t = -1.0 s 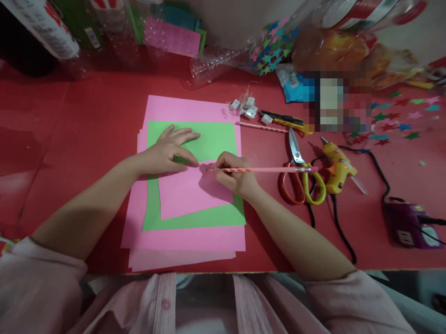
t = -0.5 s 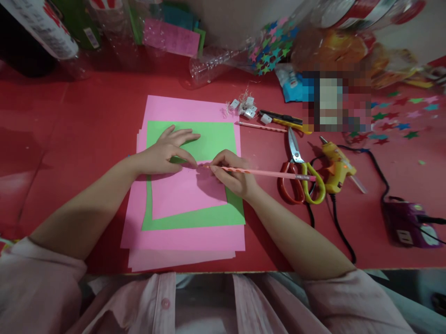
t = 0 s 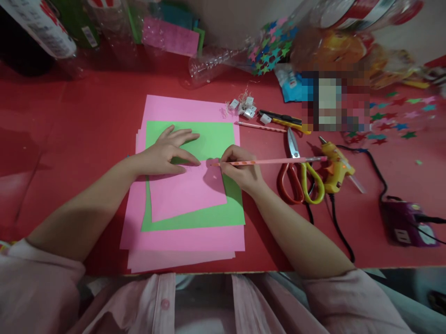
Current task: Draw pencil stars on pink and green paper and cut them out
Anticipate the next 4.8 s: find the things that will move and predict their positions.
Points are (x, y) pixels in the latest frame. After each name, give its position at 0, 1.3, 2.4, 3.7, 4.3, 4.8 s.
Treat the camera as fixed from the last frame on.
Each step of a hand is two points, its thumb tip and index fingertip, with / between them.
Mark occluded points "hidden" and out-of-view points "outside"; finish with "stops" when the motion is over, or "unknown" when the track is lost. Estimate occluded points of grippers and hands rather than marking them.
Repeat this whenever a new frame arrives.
pink pencil with eraser: (270, 161) (271, 165) (262, 169) (269, 173) (274, 166) (240, 190)
small pink paper piece: (187, 190) (187, 190) (187, 190) (187, 191) (188, 191) (204, 178)
right hand: (220, 163)/(224, 165) (221, 163)/(226, 166) (214, 164)/(221, 168) (222, 168)/(224, 171) (224, 157)/(229, 160) (212, 163)/(204, 164)

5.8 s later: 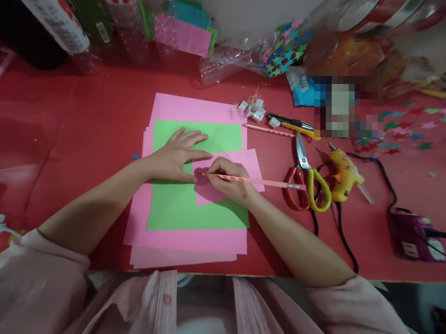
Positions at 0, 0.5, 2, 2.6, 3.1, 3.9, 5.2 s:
pink pencil with eraser: (254, 181) (253, 180) (259, 186) (250, 191) (252, 192) (255, 194) (270, 175)
right hand: (210, 176)/(211, 178) (210, 177)/(211, 180) (213, 176)/(215, 178) (204, 177)/(205, 179) (205, 173)/(209, 178) (209, 175)/(212, 179) (220, 170)/(224, 171)

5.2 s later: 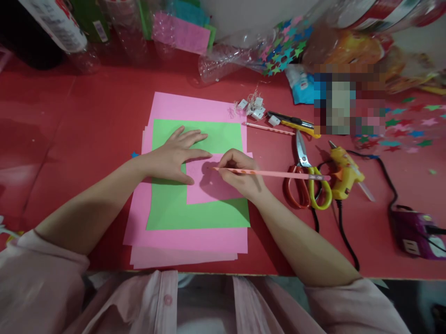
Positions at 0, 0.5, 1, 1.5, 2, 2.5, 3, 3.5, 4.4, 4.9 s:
pink pencil with eraser: (270, 173) (260, 175) (258, 175) (260, 178) (268, 176) (262, 178) (256, 181) (264, 182) (259, 188) (275, 168)
right hand: (220, 169)/(224, 169) (216, 173)/(218, 176) (214, 168)/(218, 171) (214, 167)/(220, 171) (220, 173)/(224, 175) (217, 172)/(221, 175) (209, 170)/(215, 175) (217, 168)/(222, 173) (212, 177)/(214, 180) (221, 162)/(226, 165)

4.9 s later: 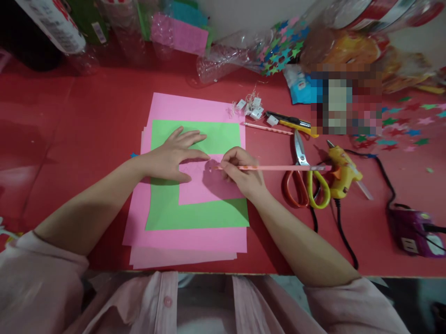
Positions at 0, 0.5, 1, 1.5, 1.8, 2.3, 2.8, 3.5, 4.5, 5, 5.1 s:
pink pencil with eraser: (273, 168) (261, 180) (260, 177) (259, 178) (262, 179) (269, 177) (265, 179) (258, 183) (265, 186) (261, 186) (260, 186)
right hand: (219, 162)/(225, 165) (217, 172)/(218, 176) (214, 175)/(217, 178) (215, 168)/(219, 172) (216, 169)/(222, 173) (220, 174)/(224, 176) (218, 174)/(221, 176) (211, 170)/(215, 176) (216, 172)/(220, 176) (211, 176)/(216, 181) (211, 176)/(217, 180)

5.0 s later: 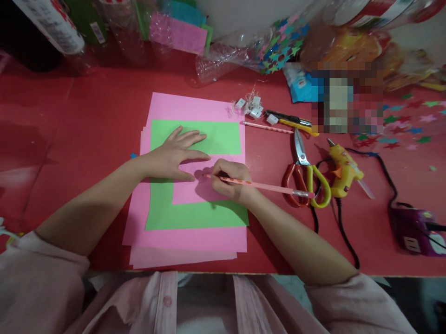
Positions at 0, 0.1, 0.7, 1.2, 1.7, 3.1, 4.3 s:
pink pencil with eraser: (261, 186) (260, 186) (274, 176) (265, 178) (264, 176) (261, 181) (261, 181)
right hand: (211, 176)/(216, 180) (211, 175)/(216, 180) (226, 161)/(231, 160) (219, 172)/(221, 175) (218, 171)/(221, 175) (217, 168)/(222, 172) (215, 171)/(218, 175)

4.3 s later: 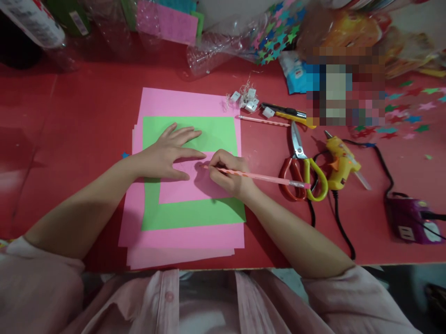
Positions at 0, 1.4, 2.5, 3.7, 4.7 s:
pink pencil with eraser: (256, 176) (261, 183) (268, 173) (263, 173) (269, 170)
small pink paper piece: (197, 177) (196, 177) (186, 178) stops
right hand: (210, 167)/(213, 172) (208, 168)/(215, 173) (216, 169)/(222, 170) (215, 164)/(221, 167) (217, 169)/(225, 171)

